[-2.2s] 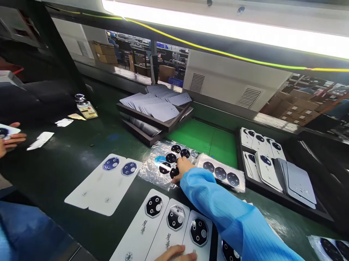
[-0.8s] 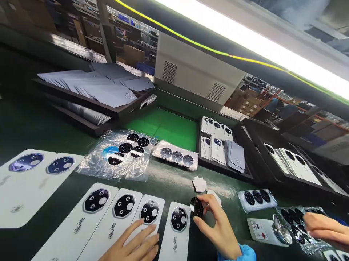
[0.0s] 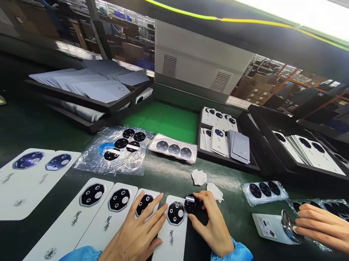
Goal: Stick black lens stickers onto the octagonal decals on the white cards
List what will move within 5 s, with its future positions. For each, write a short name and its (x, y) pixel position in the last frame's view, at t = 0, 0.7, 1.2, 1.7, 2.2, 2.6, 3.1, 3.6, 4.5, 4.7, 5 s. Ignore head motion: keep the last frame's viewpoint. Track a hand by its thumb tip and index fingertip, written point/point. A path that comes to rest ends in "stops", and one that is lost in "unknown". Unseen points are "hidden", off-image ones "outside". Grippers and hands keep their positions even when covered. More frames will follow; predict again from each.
black lens sticker: (191, 204) (191, 203) (191, 204) (191, 205) (190, 198) (192, 197) (192, 197) (189, 198) (181, 212) (178, 212) (177, 213)
left hand: (170, 232)/(170, 214) (167, 234)/(168, 216) (169, 231)/(169, 215) (169, 236)/(169, 215) (164, 253)/(167, 215) (164, 258)/(167, 214) (164, 260)/(167, 214) (162, 247)/(167, 215) (164, 248)/(168, 213) (164, 252)/(168, 213) (163, 254)/(167, 213)
right hand: (196, 211)/(192, 196) (194, 210)/(191, 195) (195, 211)/(192, 194) (194, 212)/(192, 196) (188, 204)/(189, 194) (191, 203)/(190, 193) (191, 203)/(190, 193) (187, 204)/(189, 193) (189, 220)/(181, 201) (184, 223)/(176, 203) (183, 222)/(174, 203)

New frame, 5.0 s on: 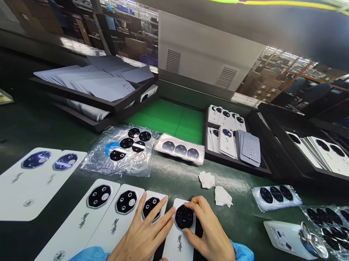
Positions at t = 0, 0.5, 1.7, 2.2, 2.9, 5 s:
left hand: (172, 260)/(174, 218) (172, 260)/(175, 218) (177, 252)/(178, 217) (175, 250)/(177, 218) (185, 259)/(189, 227) unknown
right hand: (191, 227)/(182, 207) (191, 227)/(183, 207) (189, 225)/(183, 208) (201, 228)/(189, 213) (195, 239)/(187, 222) (138, 147)/(140, 138)

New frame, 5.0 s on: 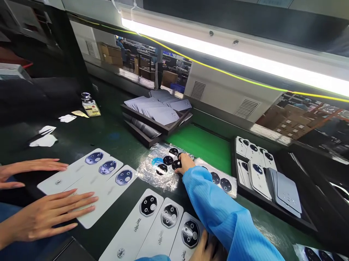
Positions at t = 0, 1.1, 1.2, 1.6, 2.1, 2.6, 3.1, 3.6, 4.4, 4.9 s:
black lens sticker: (177, 165) (200, 235) (200, 236) (198, 233) (190, 233) stops
right hand: (174, 168)/(176, 160) (208, 248)/(200, 224) (206, 249)/(201, 226) (202, 244)/(199, 221) (197, 248)/(192, 223) (196, 250)/(190, 224) (194, 251)/(188, 223) (210, 255)/(196, 236) outside outside

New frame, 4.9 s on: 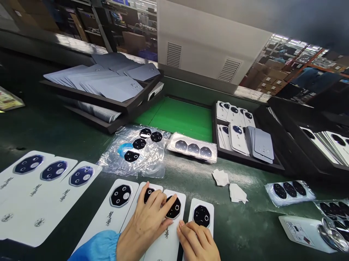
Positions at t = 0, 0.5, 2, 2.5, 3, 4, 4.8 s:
black lens sticker: (131, 155) (131, 155) (131, 155) (131, 155) (131, 153) (157, 175) (160, 200)
left hand: (169, 208)/(177, 197) (175, 215)/(175, 196) (170, 231)/(178, 217) (174, 207)/(177, 205) (124, 233)/(137, 223) (131, 238)/(141, 222) (132, 220)/(141, 205)
right hand: (187, 235)/(175, 228) (191, 212)/(177, 199) (184, 239)/(174, 231) (155, 161)/(150, 156) (131, 159)/(133, 145) (158, 187)/(153, 168) (162, 210)/(158, 193)

